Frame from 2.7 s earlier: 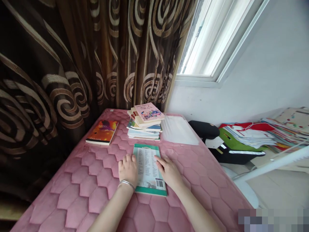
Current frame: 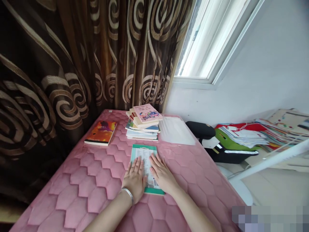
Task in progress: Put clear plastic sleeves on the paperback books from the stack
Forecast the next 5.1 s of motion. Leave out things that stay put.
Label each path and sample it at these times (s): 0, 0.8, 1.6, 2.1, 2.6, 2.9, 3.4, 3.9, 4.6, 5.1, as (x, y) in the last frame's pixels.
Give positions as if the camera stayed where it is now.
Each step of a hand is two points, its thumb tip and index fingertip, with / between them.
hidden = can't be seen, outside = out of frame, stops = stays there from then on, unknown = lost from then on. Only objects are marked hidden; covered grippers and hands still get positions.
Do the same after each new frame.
green and white illustrated paperback: (146, 167) (146, 166) (145, 167) (140, 164) (143, 164) (145, 166) (149, 164) stops
left hand: (145, 175)/(143, 161) (139, 174)/(138, 161) (137, 169)/(134, 168) (135, 164)/(130, 163) (162, 181)/(160, 171) (130, 158)/(132, 157) (133, 157)/(133, 153) (128, 154)/(132, 150) (135, 160)/(138, 155) (135, 160)/(138, 155)
right hand: (150, 167)/(148, 157) (150, 176)/(151, 161) (149, 175)/(151, 162) (145, 169)/(143, 160) (152, 155)/(148, 155) (154, 159)/(152, 157) (158, 157)/(155, 155) (159, 156)/(157, 153) (159, 156)/(158, 156) (153, 161)/(152, 153)

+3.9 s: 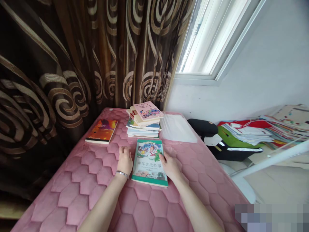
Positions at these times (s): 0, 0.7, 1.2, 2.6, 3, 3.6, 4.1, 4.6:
left hand: (129, 153)/(132, 148) (136, 158)/(139, 153) (135, 158)/(139, 153) (147, 152)/(145, 141) (146, 149)/(143, 140) (143, 169)/(142, 156) (143, 169)/(142, 155) (136, 177)/(135, 162)
right hand: (160, 154)/(158, 151) (160, 154)/(159, 154) (155, 159)/(153, 151) (143, 152)/(143, 143) (148, 148)/(153, 142) (150, 147)/(153, 141) (149, 172)/(148, 159) (154, 176)/(154, 162)

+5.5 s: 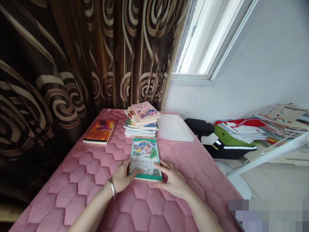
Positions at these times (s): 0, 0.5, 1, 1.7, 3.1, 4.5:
left hand: (134, 172)/(133, 159) (131, 162)/(132, 154) (132, 166)/(132, 160) (132, 179)/(136, 165) (141, 178)/(143, 171) (131, 179)/(135, 168)
right hand: (155, 182)/(153, 164) (157, 171)/(154, 164) (159, 170)/(154, 163) (164, 166)/(159, 162) (144, 180)/(143, 173) (167, 179)/(158, 172)

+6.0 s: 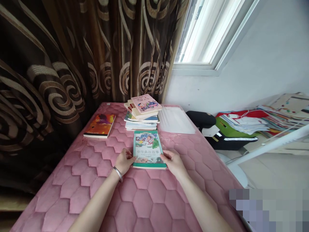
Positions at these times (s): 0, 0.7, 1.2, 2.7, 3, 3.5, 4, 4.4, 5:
left hand: (137, 156)/(130, 155) (134, 158)/(136, 155) (137, 160)/(142, 162) (134, 170)/(137, 163) (136, 170)/(137, 164) (133, 170)/(134, 163) (121, 154)/(123, 149) (127, 153)/(126, 143) (131, 157)/(132, 150)
right hand: (160, 155)/(158, 151) (161, 156)/(161, 153) (160, 158)/(159, 158) (163, 169)/(156, 165) (156, 147)/(153, 145) (151, 135)/(151, 133) (163, 147)/(167, 153) (167, 150)/(166, 152) (169, 150)/(166, 148)

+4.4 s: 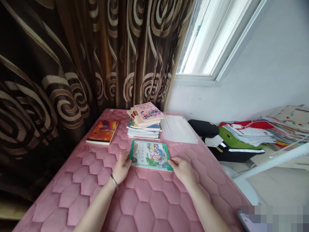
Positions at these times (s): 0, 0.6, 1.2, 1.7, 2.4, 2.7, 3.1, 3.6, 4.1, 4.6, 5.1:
left hand: (129, 161)/(128, 150) (133, 166)/(134, 157) (131, 164)/(133, 157) (125, 165)/(126, 157) (129, 165)/(131, 156) (143, 170)/(147, 163) (142, 165)/(143, 161) (131, 164)/(132, 159) (129, 164)/(132, 158) (131, 164)/(133, 157) (145, 166)/(145, 163)
right hand: (170, 160)/(169, 161) (172, 160)/(169, 157) (171, 169)/(166, 161) (177, 165)/(173, 162) (170, 170)/(167, 162) (155, 167)/(155, 160) (158, 167)/(157, 159) (169, 167)/(163, 161) (174, 166)/(164, 161) (169, 168)/(166, 162) (153, 166)/(156, 159)

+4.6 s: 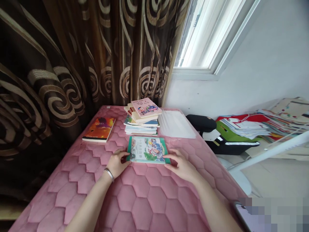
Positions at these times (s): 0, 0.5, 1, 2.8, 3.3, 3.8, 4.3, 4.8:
green and white illustrated paperback: (148, 150) (148, 149) (148, 149) (147, 159) (146, 152) stops
left hand: (128, 161)/(130, 154) (142, 163)/(143, 159) (131, 161)/(130, 155) (126, 158)/(127, 151) (130, 157)/(132, 150) (132, 159)/(135, 154) (132, 161)/(137, 156) (135, 165)/(138, 159)
right hand: (166, 163)/(163, 158) (150, 162)/(154, 155) (162, 162)/(158, 157) (159, 156)/(159, 156) (158, 155)/(156, 153) (160, 156)/(158, 149) (157, 164)/(155, 150) (159, 163)/(155, 152)

